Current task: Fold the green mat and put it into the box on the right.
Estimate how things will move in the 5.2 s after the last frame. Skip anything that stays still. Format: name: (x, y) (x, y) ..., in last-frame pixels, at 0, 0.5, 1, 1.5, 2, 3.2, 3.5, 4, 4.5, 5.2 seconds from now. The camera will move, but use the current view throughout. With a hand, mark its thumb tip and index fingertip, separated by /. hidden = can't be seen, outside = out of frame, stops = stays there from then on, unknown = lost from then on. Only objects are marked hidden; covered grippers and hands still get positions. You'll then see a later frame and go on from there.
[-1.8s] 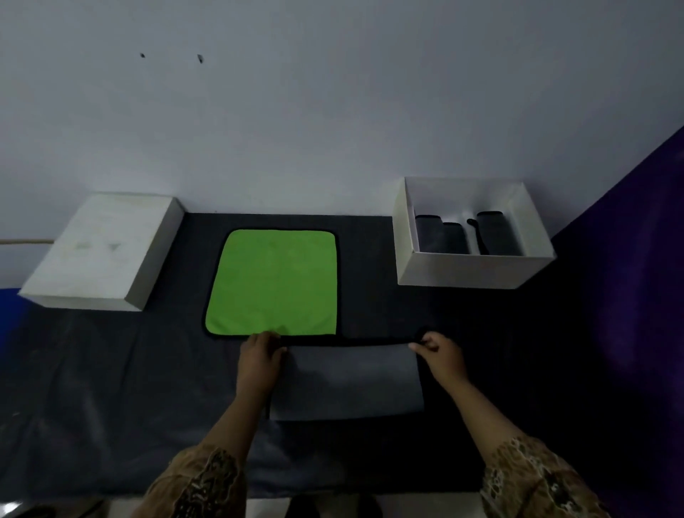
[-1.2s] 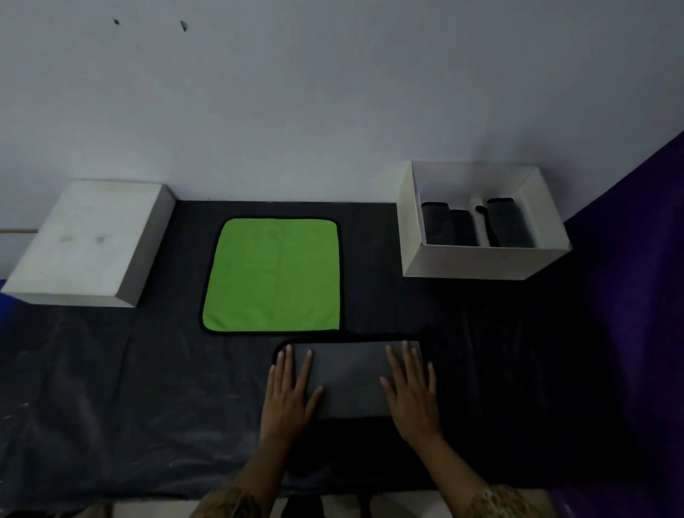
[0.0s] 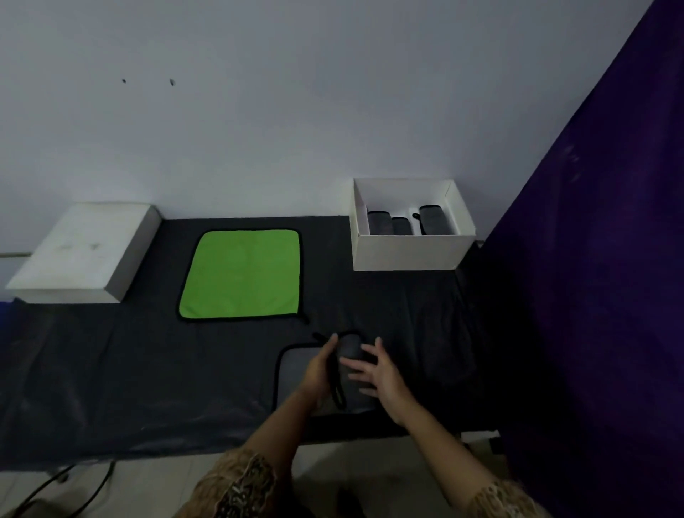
grey-backed cloth mat with black trim: (329, 376) (311, 376) (320, 368) (306, 381) (307, 387) (381, 204) (372, 214) (371, 226) (367, 218) (367, 218)
left hand: (336, 336)/(351, 345) (283, 366)/(279, 361) (309, 364)/(315, 370) (302, 360)/(293, 372) (293, 372)/(286, 374) (379, 204)/(360, 201) (365, 221)/(363, 200) (365, 214)/(363, 210) (261, 245)/(255, 248) (193, 302)/(185, 311)
right hand: (379, 340)/(361, 346) (320, 398)/(345, 380) (334, 384)/(348, 373) (301, 413)/(301, 373) (305, 403)/(315, 371) (382, 192)/(387, 192) (371, 208)/(380, 211) (370, 224)/(364, 216) (316, 228)/(311, 229) (283, 300)/(283, 293)

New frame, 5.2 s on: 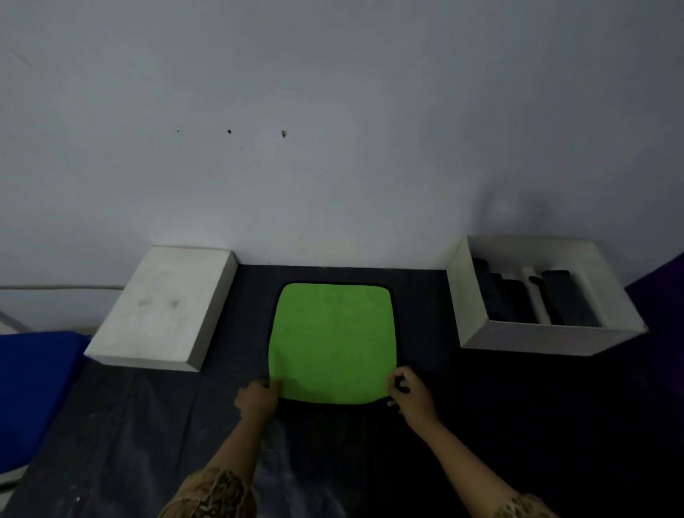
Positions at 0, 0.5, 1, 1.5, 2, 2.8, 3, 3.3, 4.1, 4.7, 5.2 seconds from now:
green and grey cloth mat: (333, 343) (344, 359) (393, 469) (393, 436) (385, 426) (385, 430) (412, 455) (429, 480) (394, 472) (402, 467) (378, 475)
left hand: (278, 378)/(267, 385) (286, 404)/(283, 394) outside (323, 422)/(317, 422) (316, 397)/(304, 391) (391, 445)/(386, 438) (419, 474)/(411, 469) (459, 456)/(476, 477) (361, 475)/(345, 448) (376, 449)/(387, 464) (365, 459)/(351, 451)
right hand: (388, 391)/(390, 383) (405, 416)/(411, 409) outside (466, 414)/(478, 421) (450, 393)/(470, 376) (440, 445)/(463, 436) (478, 473)/(486, 465) (521, 456)/(480, 469) (408, 498)/(431, 490) (416, 498)/(427, 460) (384, 512)/(381, 466)

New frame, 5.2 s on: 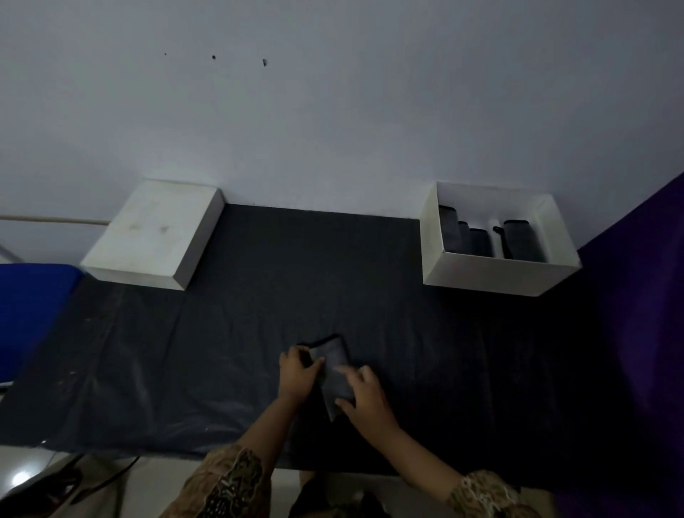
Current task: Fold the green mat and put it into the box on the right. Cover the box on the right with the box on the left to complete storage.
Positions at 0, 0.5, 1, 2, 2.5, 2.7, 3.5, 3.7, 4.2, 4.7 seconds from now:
green and grey cloth mat: (332, 374) (347, 347) (457, 237) (499, 256) (511, 249) hidden hidden hidden hidden hidden
white box lid: (154, 230) (154, 230) (154, 230) (154, 230) (154, 230) (154, 230) (154, 230) (170, 240) (188, 253) (221, 257)
left hand: (322, 362)/(312, 356) (339, 320)/(335, 335) (427, 223)/(423, 228) (479, 255)/(459, 250) (468, 199)/(460, 210) (405, 189)/(406, 200) (111, 242)/(94, 247) (95, 242)/(72, 249) (106, 258)/(122, 274) (129, 257)/(150, 274)
right hand: (334, 400)/(336, 368) (360, 370)/(360, 359) (479, 235)/(484, 229) (506, 261)/(519, 257) (503, 215)/(508, 220) (447, 205)/(450, 210) (194, 253)/(201, 259) (177, 257)/(195, 258) (191, 244)/(217, 253) (225, 234)/(246, 236)

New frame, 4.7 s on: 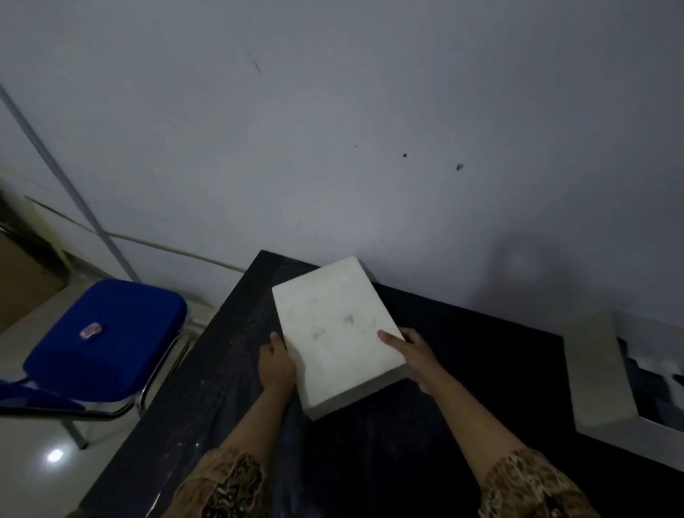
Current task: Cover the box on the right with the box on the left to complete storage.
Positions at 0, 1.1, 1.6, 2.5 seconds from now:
white box lid: (339, 332) (651, 373) outside (648, 377)
left hand: (274, 333)/(282, 349) outside/(680, 389) outside (660, 374)/(635, 353)
right hand: (379, 332)/(389, 330) outside outside outside

